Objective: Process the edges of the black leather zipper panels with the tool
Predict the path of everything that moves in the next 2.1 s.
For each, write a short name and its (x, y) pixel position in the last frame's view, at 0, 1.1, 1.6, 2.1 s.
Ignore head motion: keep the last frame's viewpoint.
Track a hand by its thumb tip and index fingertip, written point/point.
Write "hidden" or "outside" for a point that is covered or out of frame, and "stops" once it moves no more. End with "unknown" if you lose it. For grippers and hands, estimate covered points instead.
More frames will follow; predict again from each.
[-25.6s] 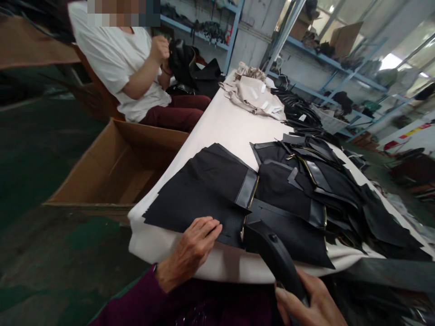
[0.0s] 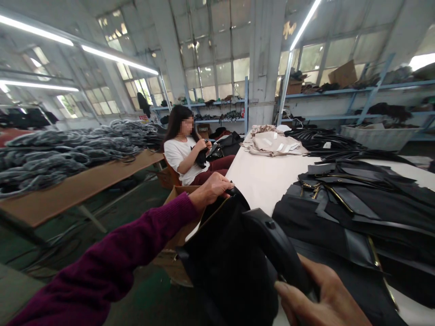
black leather zipper panel: (228, 263) (229, 285) (227, 306) outside
left hand: (236, 186)/(229, 192) (216, 245)/(223, 241) (208, 226)/(208, 233) (219, 246)/(215, 252)

